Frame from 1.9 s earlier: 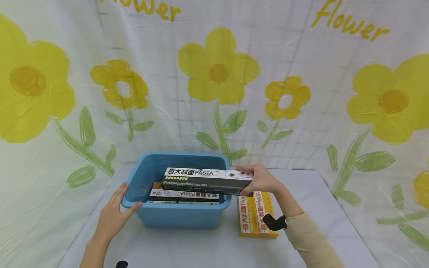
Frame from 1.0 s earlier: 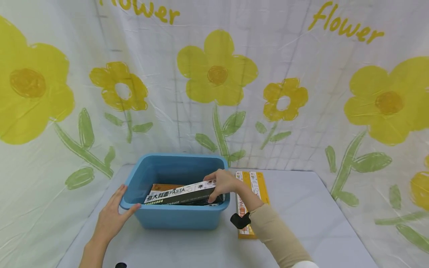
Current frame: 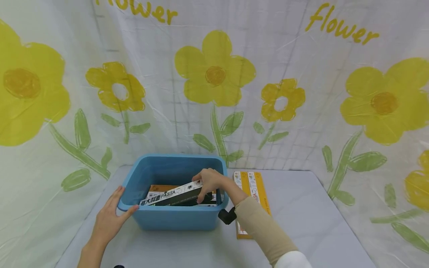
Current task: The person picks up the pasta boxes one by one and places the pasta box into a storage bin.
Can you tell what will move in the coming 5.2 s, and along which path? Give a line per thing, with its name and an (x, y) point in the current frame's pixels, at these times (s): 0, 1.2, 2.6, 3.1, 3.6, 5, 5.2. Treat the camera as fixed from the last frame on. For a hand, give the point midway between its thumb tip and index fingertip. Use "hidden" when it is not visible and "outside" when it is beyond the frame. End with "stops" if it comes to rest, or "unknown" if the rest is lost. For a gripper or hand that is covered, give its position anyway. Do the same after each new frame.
yellow and white pasta box: (259, 199) (259, 199) (265, 202) (265, 202) (267, 198) (263, 175) (258, 174)
right hand: (190, 191) (231, 183) (271, 230) (273, 227) (278, 221) (279, 196) (275, 193)

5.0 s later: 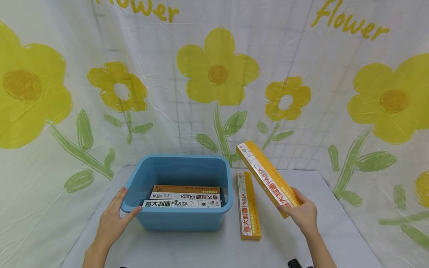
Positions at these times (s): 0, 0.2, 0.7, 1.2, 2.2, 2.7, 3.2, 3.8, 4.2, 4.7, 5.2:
yellow and white pasta box: (268, 177) (263, 176) (247, 175) (231, 178) (198, 180) (194, 181) (188, 185) (183, 186) (181, 187) (184, 191) (184, 191)
right hand: (284, 197) (280, 194) (268, 190) (253, 188) (219, 178) (209, 177) (207, 180) (199, 181) (198, 182) (203, 162) (240, 164)

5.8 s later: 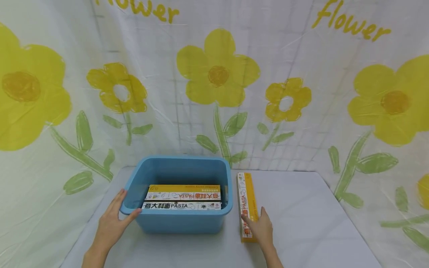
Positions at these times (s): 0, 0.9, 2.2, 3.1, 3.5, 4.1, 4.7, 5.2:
yellow and white pasta box: (247, 205) (247, 201) (252, 181) (226, 178) (203, 179) (188, 196) (182, 198) (176, 202)
right hand: (251, 212) (248, 228) (262, 206) (251, 187) (236, 184) (217, 186) (204, 187) (199, 191)

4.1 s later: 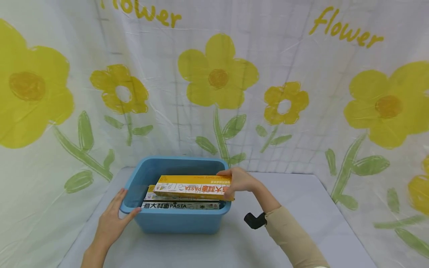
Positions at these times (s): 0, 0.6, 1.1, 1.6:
yellow and white pasta box: (194, 187) (184, 191) (178, 195) hidden
right hand: (216, 186) (204, 187) (198, 191) unknown

